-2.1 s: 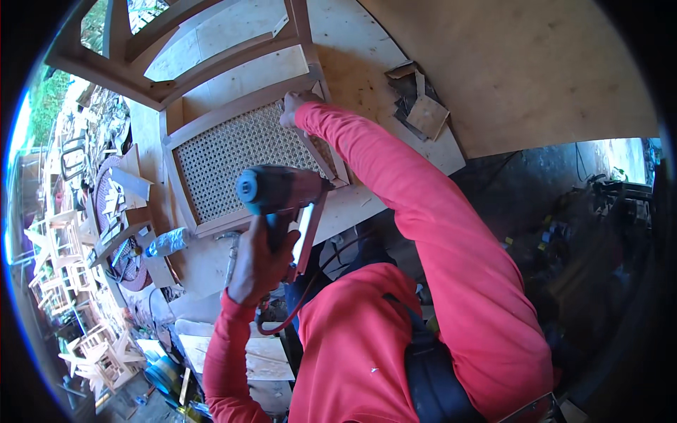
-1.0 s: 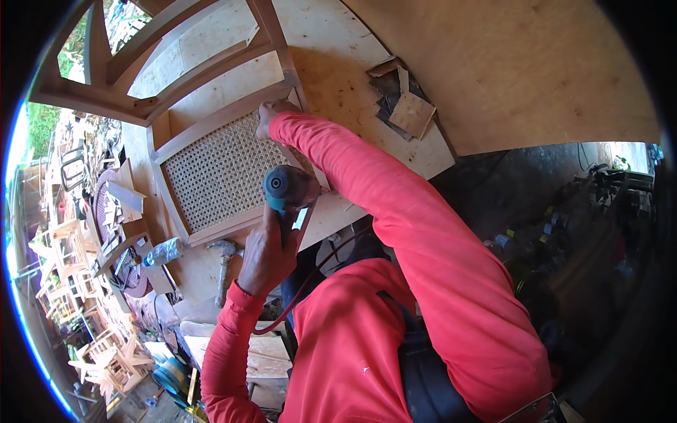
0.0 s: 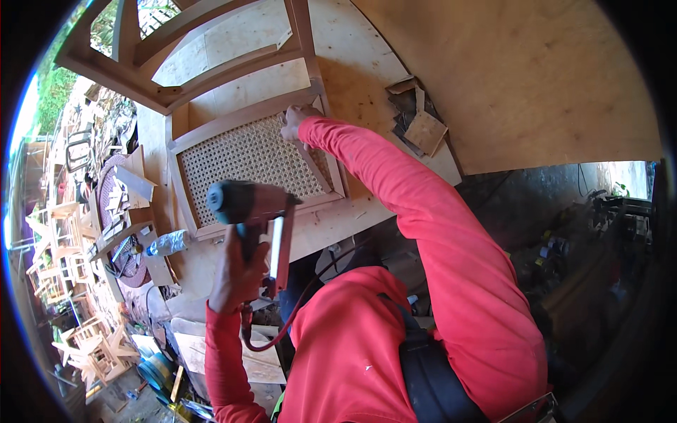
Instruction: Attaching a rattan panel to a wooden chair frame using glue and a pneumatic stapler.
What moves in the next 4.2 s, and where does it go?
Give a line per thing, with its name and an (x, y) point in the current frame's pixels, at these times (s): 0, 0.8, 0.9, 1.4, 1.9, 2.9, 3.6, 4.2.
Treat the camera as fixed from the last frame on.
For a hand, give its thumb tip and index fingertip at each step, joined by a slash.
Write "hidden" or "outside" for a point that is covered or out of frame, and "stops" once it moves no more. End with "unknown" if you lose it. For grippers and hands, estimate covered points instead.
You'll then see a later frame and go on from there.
pneumatic stapler: (252, 205) (195, 240) (187, 253) (174, 270) (169, 294) (188, 228) (210, 194) (231, 163)
thin wooden strip: (306, 158) (316, 129) (331, 120) (321, 133) (183, 163) hidden hidden hidden
left hand: (266, 249)/(254, 223) (221, 268)/(207, 255) (216, 275)/(201, 262) (202, 290)/(189, 282) (193, 307)/(184, 302) (217, 261)/(201, 248) (236, 226)/(222, 208) (235, 192)/(233, 187)
right hand: (287, 135)/(293, 121) (292, 114)/(301, 105) (317, 102)/(326, 95) (304, 104)/(314, 111) (171, 162)/(178, 158) (339, 170)/(322, 147) (333, 209)/(345, 187) (362, 169)/(367, 160)

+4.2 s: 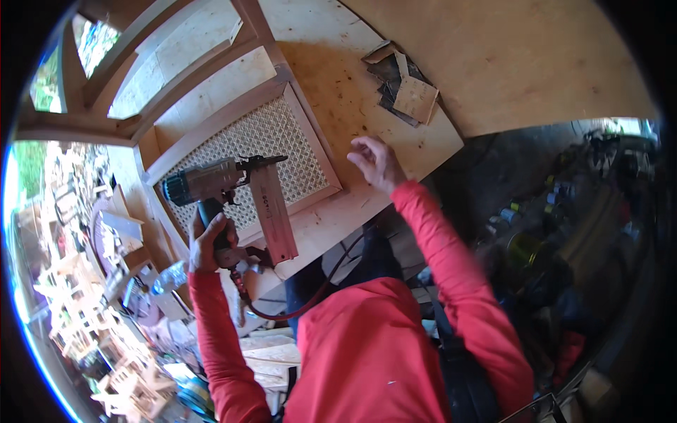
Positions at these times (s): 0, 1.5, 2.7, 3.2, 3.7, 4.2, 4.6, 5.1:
pneumatic stapler: (209, 184) (203, 175) (234, 211) (297, 205) (306, 205) (306, 212) (289, 211) (291, 219)
left hand: (222, 214)/(219, 208) (209, 195)/(209, 195) (265, 245)/(251, 232) (325, 243)/(302, 216) (330, 238)/(310, 217) (333, 241)/(314, 222) (322, 243)/(301, 228) (323, 250)/(303, 233)
right hand: (354, 153)/(357, 142) (301, 143)/(318, 102) (303, 139)/(314, 103) (298, 140)/(310, 102) (298, 141)/(309, 103) (285, 129)/(300, 88) (287, 125)/(299, 86) (298, 144)/(307, 94)

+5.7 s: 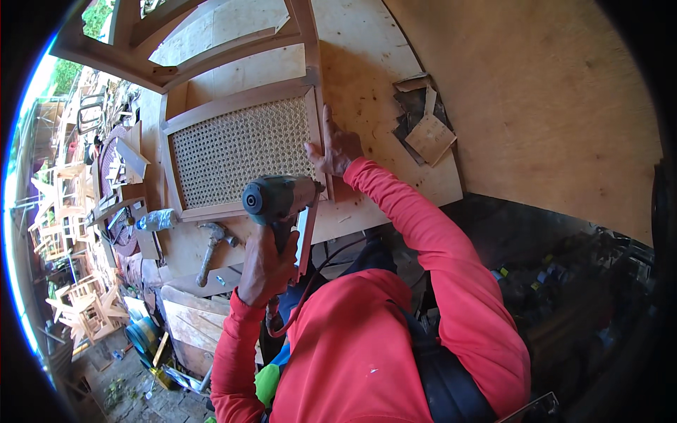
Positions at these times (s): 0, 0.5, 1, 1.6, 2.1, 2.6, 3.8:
pneumatic stapler: (280, 199) (280, 196) (249, 207) (269, 147) (275, 143) (275, 141) (155, 133)
left hand: (294, 238)/(282, 214) (294, 235)/(282, 210) (275, 241)/(262, 223) (283, 184)/(269, 166) (286, 184)/(270, 158) (291, 181)/(272, 154) (180, 150)/(165, 143)
right hand: (310, 147)/(332, 104) (309, 147)/(330, 104) (311, 145)/(333, 105) (315, 169)/(330, 156) (316, 171)/(331, 159) (320, 180)/(333, 167) (278, 121)/(284, 88)

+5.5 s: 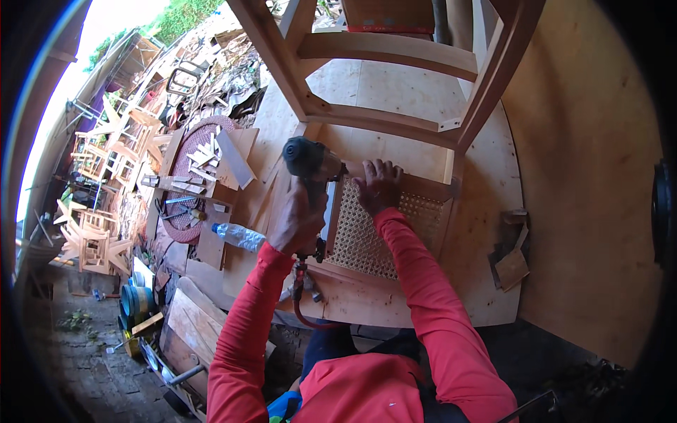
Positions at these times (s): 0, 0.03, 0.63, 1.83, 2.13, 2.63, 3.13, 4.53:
pneumatic stapler: (313, 163) (317, 161) (332, 161) (371, 175) (372, 175) (386, 172) (242, 194) (231, 238)
left hand: (322, 196)/(310, 178) (325, 196)/(313, 177) (335, 196)/(319, 178) (374, 212)/(365, 182) (374, 213)/(365, 184) (379, 211)/(365, 192) (262, 223)/(245, 209) (258, 266)/(243, 253)
right hand: (354, 176)/(367, 162) (355, 176)/(368, 162) (365, 180)/(379, 164) (405, 190)/(413, 172) (404, 191)/(413, 173) (410, 191)/(417, 173) (409, 190)/(417, 172) (358, 246)/(365, 228)

